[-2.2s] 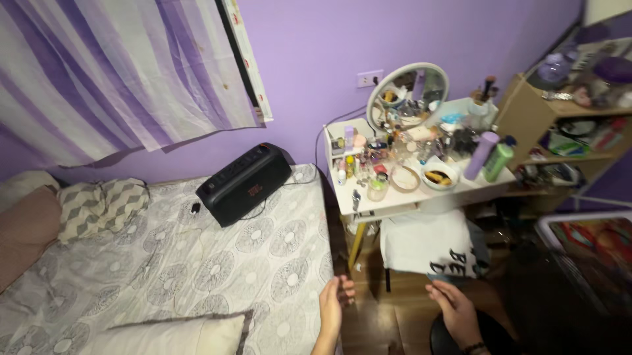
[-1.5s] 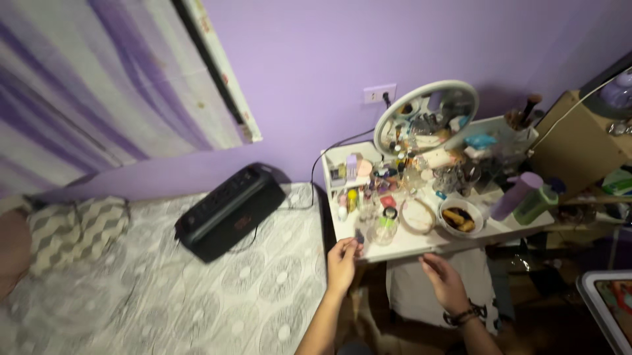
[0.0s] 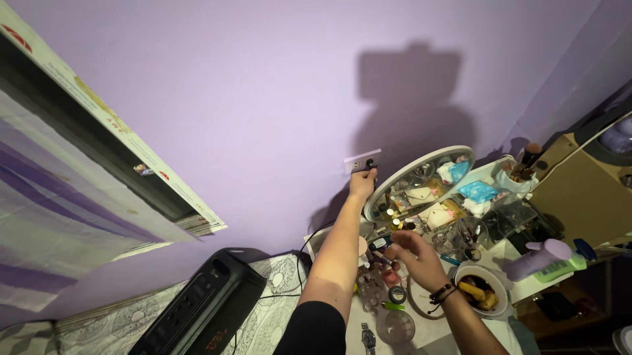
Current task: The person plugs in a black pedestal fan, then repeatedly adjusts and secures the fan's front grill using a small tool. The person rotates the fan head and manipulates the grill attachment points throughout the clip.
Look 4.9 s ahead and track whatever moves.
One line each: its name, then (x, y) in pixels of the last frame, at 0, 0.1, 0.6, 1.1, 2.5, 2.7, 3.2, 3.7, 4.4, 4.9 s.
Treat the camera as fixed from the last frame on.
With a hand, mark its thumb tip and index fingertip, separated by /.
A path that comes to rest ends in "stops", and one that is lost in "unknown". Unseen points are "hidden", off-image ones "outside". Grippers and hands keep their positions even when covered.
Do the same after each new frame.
black speaker power cord with plug: (370, 164) (371, 165) (331, 178) (349, 258) hidden hidden hidden hidden hidden hidden
left hand: (376, 168)/(377, 178) (376, 171)/(376, 181) (337, 190)/(340, 192) (305, 316)/(305, 314) (370, 346)/(360, 337) (409, 340)/(401, 323) outside outside unknown
right hand: (394, 247)/(395, 235) (395, 247)/(395, 235) (383, 239)/(380, 227) (344, 262)/(337, 261) outside outside outside unknown

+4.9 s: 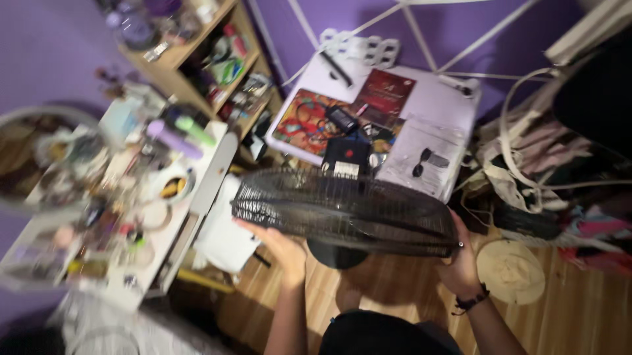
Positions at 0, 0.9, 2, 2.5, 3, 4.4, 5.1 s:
black pedestal fan: (346, 209) (323, 217) (275, 229) (323, 244) stops
black fan power cord: hidden hidden hidden (380, 228) (375, 223) (377, 229) (363, 226)
left hand: (269, 227)/(238, 221) (463, 266)/(375, 269) (376, 271)/(328, 277) (341, 261)/(314, 280) (368, 240)/(365, 235) (365, 258)/(361, 259) (329, 303)/(326, 307)
right hand: (428, 249)/(448, 210) (458, 267)/(439, 227) (412, 227)/(403, 221) (385, 221)/(382, 215) (378, 211)/(376, 206) (371, 214)/(369, 208) (363, 211)/(364, 211)

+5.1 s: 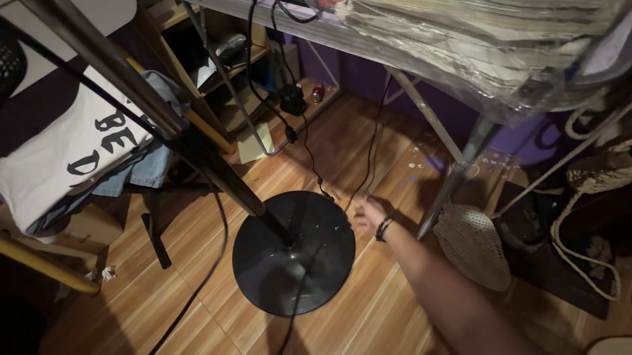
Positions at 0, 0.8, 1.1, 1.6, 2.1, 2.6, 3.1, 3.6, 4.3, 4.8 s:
black fan power cord: (348, 207) (352, 201) (357, 203) (294, 213) (324, 241) (253, 316) (295, 215) (308, 249) outside outside
left hand: (209, 334)/(203, 342) (334, 214)/(333, 212) (355, 215)/(355, 216) (302, 210)/(322, 231) (319, 262)/(306, 287) (194, 244)/(205, 272) (280, 263)/(278, 253) (273, 306)/(255, 284) unknown
right hand: (359, 197)/(362, 201) (365, 164)/(361, 169) (367, 163)/(364, 167) (306, 178)/(299, 186) (338, 175)/(332, 182) (357, 209)/(358, 211) (337, 236)/(336, 244) (335, 233)/(325, 232) unknown

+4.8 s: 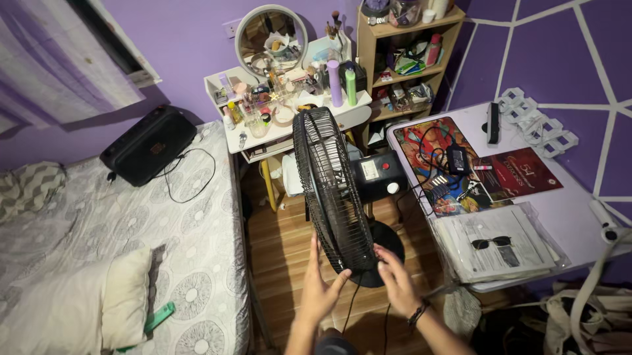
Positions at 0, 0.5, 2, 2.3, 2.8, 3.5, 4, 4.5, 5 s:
black pedestal fan: (334, 192) (335, 180) (354, 179) (364, 186) (382, 198) (385, 191) (384, 182) (379, 184) (376, 185)
left hand: (350, 271)/(316, 235) (333, 215)/(333, 203) (358, 193)/(359, 183) (366, 179)/(366, 154) (332, 162)/(323, 128) (332, 156)/(314, 130) (332, 142)/(317, 117) (328, 141)/(313, 116) (324, 146)/(303, 123)
right hand: (380, 264)/(376, 248) (399, 198)/(407, 197) (369, 238)/(406, 215) (368, 242)/(416, 218) (418, 262)/(460, 234) (444, 231)/(474, 220) (436, 226)/(467, 224) (437, 243)/(457, 243) (447, 242)/(453, 241)

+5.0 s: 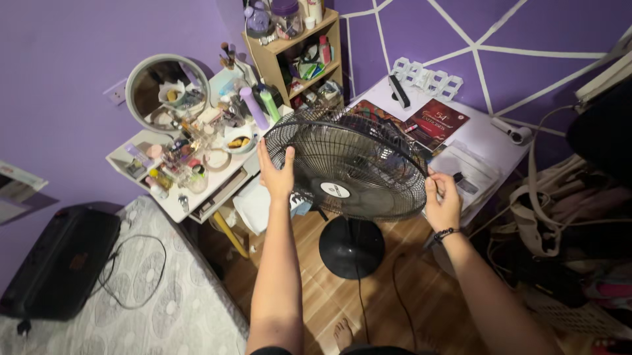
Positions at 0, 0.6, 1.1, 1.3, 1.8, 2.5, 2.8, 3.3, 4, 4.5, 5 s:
left hand: (292, 148)/(260, 137) (303, 165)/(263, 158) (417, 212)/(404, 191) (431, 208)/(439, 189) (430, 198)/(430, 184) (432, 202)/(418, 191) (432, 199)/(404, 192) stops
right hand: (429, 180)/(432, 177) (438, 178)/(440, 174) (438, 179)/(438, 176) (436, 191)/(437, 184) (435, 191)/(437, 185) (435, 189)/(436, 184) (433, 192)/(437, 186) (434, 190)/(439, 187) (433, 190)/(435, 186) stops

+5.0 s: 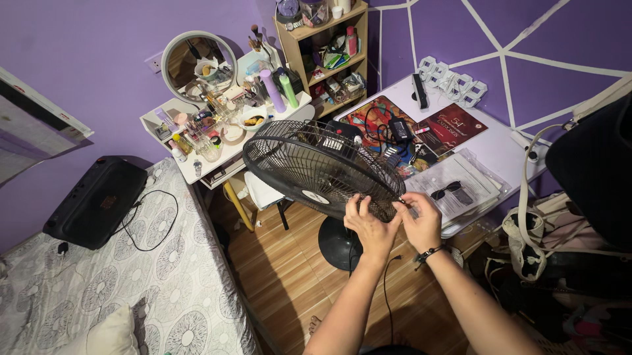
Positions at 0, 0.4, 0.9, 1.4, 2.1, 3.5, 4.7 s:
left hand: (399, 208)/(366, 196) (400, 211)/(367, 196) (400, 211)/(368, 195) (401, 211)/(367, 195) (401, 200)/(404, 190) (400, 198)/(404, 192) (401, 206)/(410, 201)
right hand: (397, 204)/(404, 197) (402, 209)/(406, 203) (402, 208)/(406, 200) (409, 208)/(405, 202) (406, 203)/(402, 199) (402, 202)/(404, 200) (404, 210)/(408, 209)

